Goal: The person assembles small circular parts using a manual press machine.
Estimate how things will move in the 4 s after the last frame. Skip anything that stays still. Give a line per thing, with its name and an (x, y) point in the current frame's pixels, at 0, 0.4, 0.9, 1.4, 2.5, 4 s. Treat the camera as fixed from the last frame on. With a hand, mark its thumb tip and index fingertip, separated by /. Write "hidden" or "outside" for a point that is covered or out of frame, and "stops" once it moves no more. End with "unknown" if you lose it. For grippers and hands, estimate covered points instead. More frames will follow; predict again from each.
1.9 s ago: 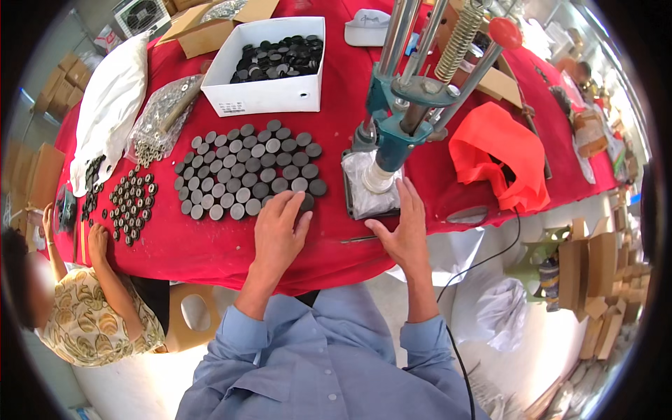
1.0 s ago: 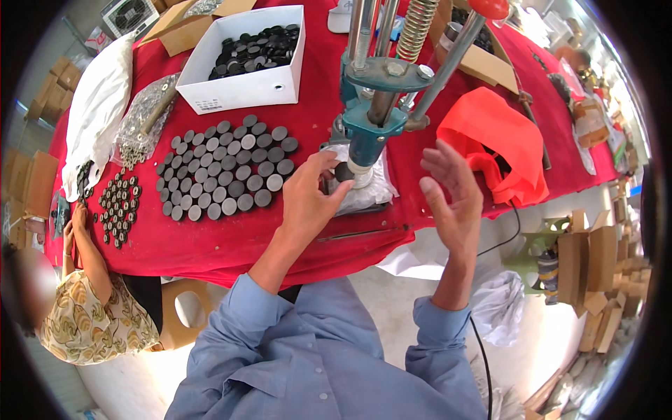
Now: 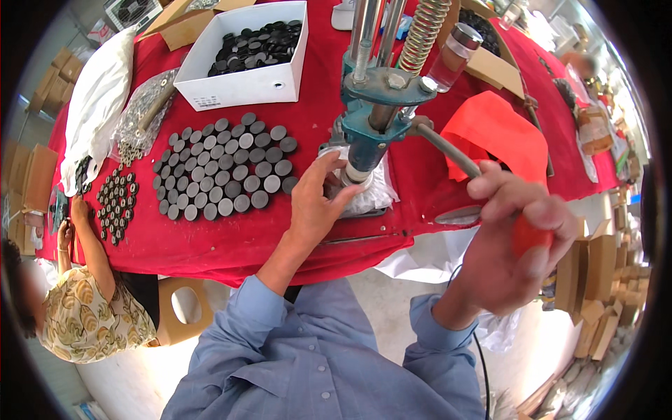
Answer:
press lever with red knob: (467, 165) (453, 197) (474, 152) (472, 121) (472, 125) (472, 148)
dark round cap: (290, 185) (288, 182) (299, 188) (342, 178) hidden (381, 162)
dark round cap: (282, 167) (282, 167) (282, 167) (282, 167) (302, 173) hidden
dark round cap: (288, 144) (288, 144) (288, 144) (288, 144) (288, 144) (330, 182)
left hand: (362, 189)/(338, 154) (294, 198)/(298, 178) (303, 198)/(298, 174) (362, 186)/(335, 146) (309, 182)/(302, 163) (334, 193)/(318, 156)
right hand: (545, 270)/(535, 203) (482, 317)/(482, 270) (567, 231)/(546, 169) (576, 120)/(532, 67) (577, 125)/(531, 76) (565, 213)/(536, 151)

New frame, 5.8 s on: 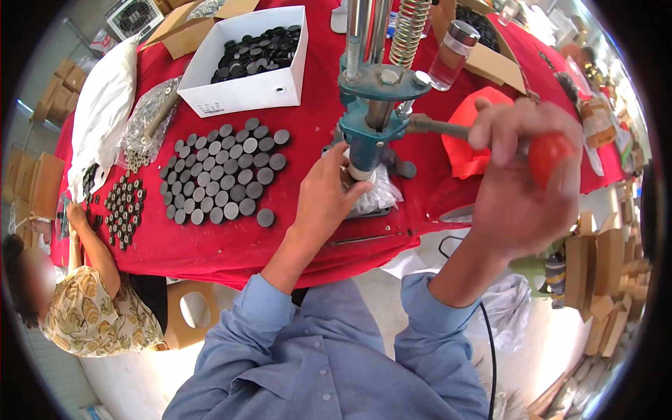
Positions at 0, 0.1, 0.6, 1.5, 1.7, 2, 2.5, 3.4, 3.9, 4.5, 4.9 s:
press lever with red knob: (467, 133) (465, 157) (459, 188) (466, 152) (450, 188) (459, 186) (474, 107) (461, 182) (474, 109) (451, 184) (467, 146)
dark round cap: (277, 162) (277, 162) (277, 162) (277, 162) (280, 166) (283, 172) (346, 177) hidden hidden hidden hidden
dark round cap: (261, 160) (261, 160) (261, 160) (261, 160) (261, 160) (261, 160) (261, 160) (266, 176) (346, 177) hidden hidden
dark round cap: (266, 217) (266, 217) (266, 217) (266, 217) (266, 217) (266, 217) (266, 217) (266, 217) (266, 217) (267, 224) (301, 211)
left hand: (367, 188)/(343, 146) (354, 192)/(334, 152) (275, 191)/(270, 171) (341, 185)/(331, 150) (293, 175)/(292, 152) (288, 181)/(286, 157) (364, 188)/(345, 142) (274, 182)/(265, 163) (365, 187)/(345, 143) (276, 230)/(270, 214) (311, 218)/(288, 183)
right hand: (577, 177)/(532, 111) (549, 255)/(524, 186) (494, 309)/(488, 246) (558, 243)/(525, 174) (484, 313)/(479, 254) (497, 302)/(491, 244) (577, 100)/(506, 66) (512, 302)/(498, 234) (578, 107)/(510, 70) (486, 309)/(478, 254) (564, 215)/(524, 145)

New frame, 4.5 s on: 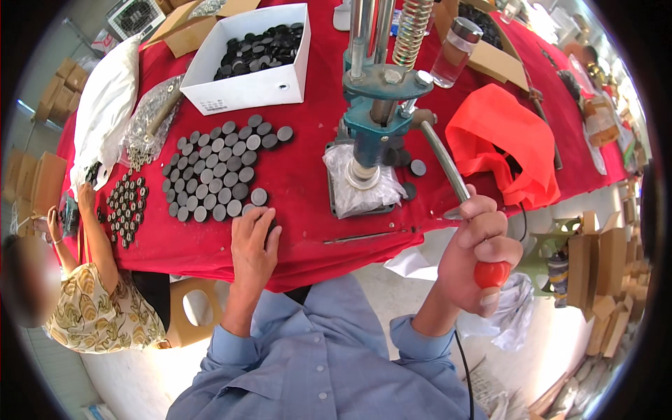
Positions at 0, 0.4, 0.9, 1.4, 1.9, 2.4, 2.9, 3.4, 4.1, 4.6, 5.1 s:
press lever with red knob: (456, 182) (473, 143) (479, 115) (457, 183) (470, 179) (473, 85) (473, 141) (465, 182) (475, 126) (456, 186) (478, 87)
dark round cap: (270, 223) (304, 208) (351, 175) hidden hidden hidden hidden hidden hidden hidden hidden
dark round cap: (258, 196) (258, 196) (258, 196) (259, 197) (322, 189) (350, 174) hidden hidden hidden hidden hidden
dark round cap: (249, 209) (249, 209) (249, 209) (249, 209) (249, 209) (249, 209) (249, 209) (253, 224) (348, 176) hidden hidden
dark round cap: (285, 133) (285, 133) (285, 133) (285, 133) (285, 133) (285, 133) (285, 133) (285, 133) (285, 133) (287, 133) (344, 178)
left hand: (278, 228)/(273, 212) (314, 216)/(291, 181) (375, 182)/(344, 140) (275, 210)/(270, 191) (331, 197)/(314, 165) (377, 181)/(351, 143) (344, 199)/(326, 166) (258, 232)/(252, 217) (372, 183)/(348, 148) (292, 145)/(287, 124) (356, 189)/(330, 147)
right hand: (491, 307)/(483, 252) (570, 212)/(529, 142) (590, 125)/(520, 83) (493, 309)/(477, 252) (527, 275)/(512, 215) (556, 41)/(505, 9) (573, 210)/(551, 149) (514, 292)/(508, 252) (583, 153)/(546, 103) (492, 299)/(488, 263) (579, 62)/(547, 36)

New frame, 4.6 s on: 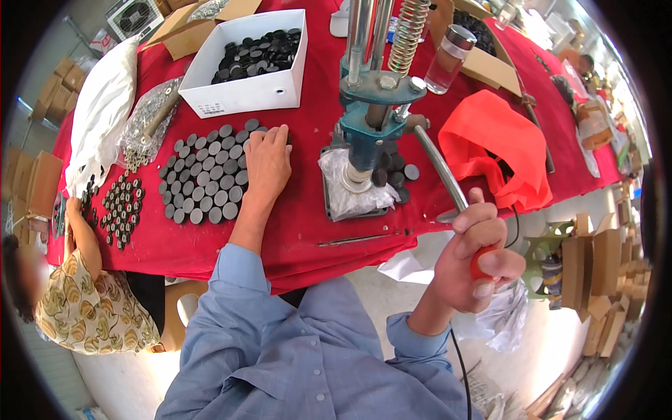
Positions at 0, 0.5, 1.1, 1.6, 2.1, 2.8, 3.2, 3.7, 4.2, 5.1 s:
press lever with red knob: (450, 186) (472, 91) (466, 157) (461, 170) (467, 99) (449, 182) (472, 127) (455, 71) (460, 137) (472, 109)
dark round cap: (286, 136) (341, 181) hidden hidden hidden hidden hidden hidden hidden hidden
dark round cap: (269, 144) (269, 144) (274, 157) (279, 168) (347, 175) hidden hidden hidden hidden hidden
dark round cap: hidden (254, 144) (254, 144) (254, 144) (254, 144) (264, 157) (342, 180) (349, 180) stops
left hand: (290, 148)/(285, 127) (352, 192)/(328, 150) (316, 164)/(302, 137) (289, 175)/(279, 149) (365, 184)/(341, 140) (270, 162)/(264, 141) (343, 192)/(332, 156) (359, 187)/(348, 149) (314, 190)/(307, 168) (366, 187)/(347, 150)
right hand: (487, 295)/(482, 261) (569, 65)/(538, 41) (537, 245)/(521, 211) (520, 271)/(514, 222) (558, 75)/(509, 35) (485, 300)/(483, 266) (564, 143)/(532, 100) outside (575, 206)/(544, 145) (576, 110)/(524, 52)

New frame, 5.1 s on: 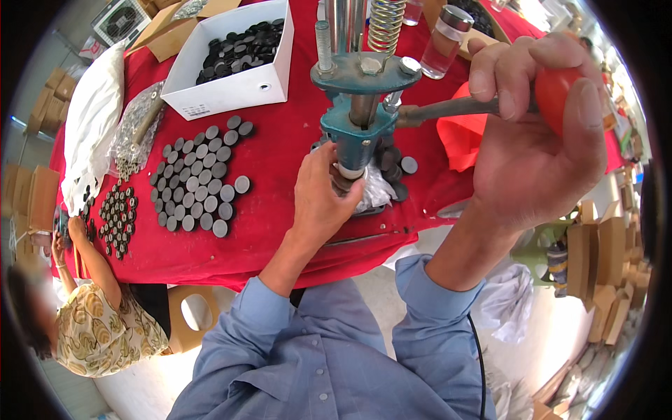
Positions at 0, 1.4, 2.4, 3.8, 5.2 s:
press lever with red knob: (472, 106) (462, 142) (443, 188) (451, 53) (452, 48)
dark round cap: (341, 183) (335, 178) (330, 187) (298, 220) (282, 229)
left hand: (359, 183)/(336, 145) (346, 182)/(325, 145) (352, 189)/(328, 146) (306, 231)/(267, 180) (293, 238)/(259, 196)
right hand: (601, 114)/(539, 36) (547, 206)/(527, 144) (479, 326)/(480, 278) outside (315, 238)/(291, 211)

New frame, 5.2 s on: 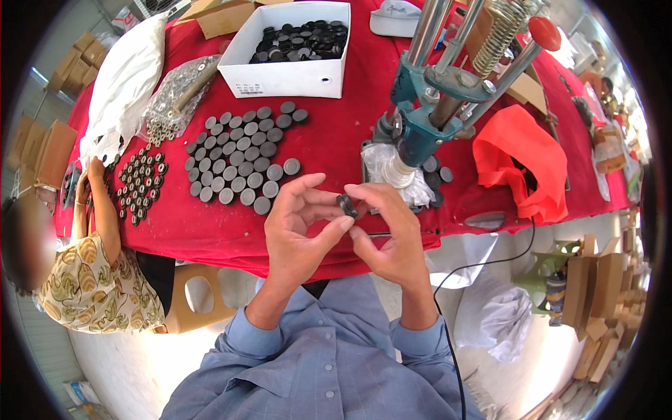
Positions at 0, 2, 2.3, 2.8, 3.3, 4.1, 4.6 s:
dark round cap: (292, 166) (292, 166) (292, 166) (292, 166) (290, 167) (391, 171) (387, 176)
left hand: (347, 220)/(320, 174) (346, 204)/(345, 185) (346, 198)/(342, 183) (348, 200)/(347, 188) (286, 184)/(285, 160) (393, 183)/(386, 154) (397, 183)/(389, 145)
right hand: (366, 223)/(355, 191) (422, 169)/(434, 145) (390, 156)/(396, 145) (396, 150)/(398, 144) (430, 154)/(431, 144) (523, 103)/(515, 91) (562, 19)/(527, 5)

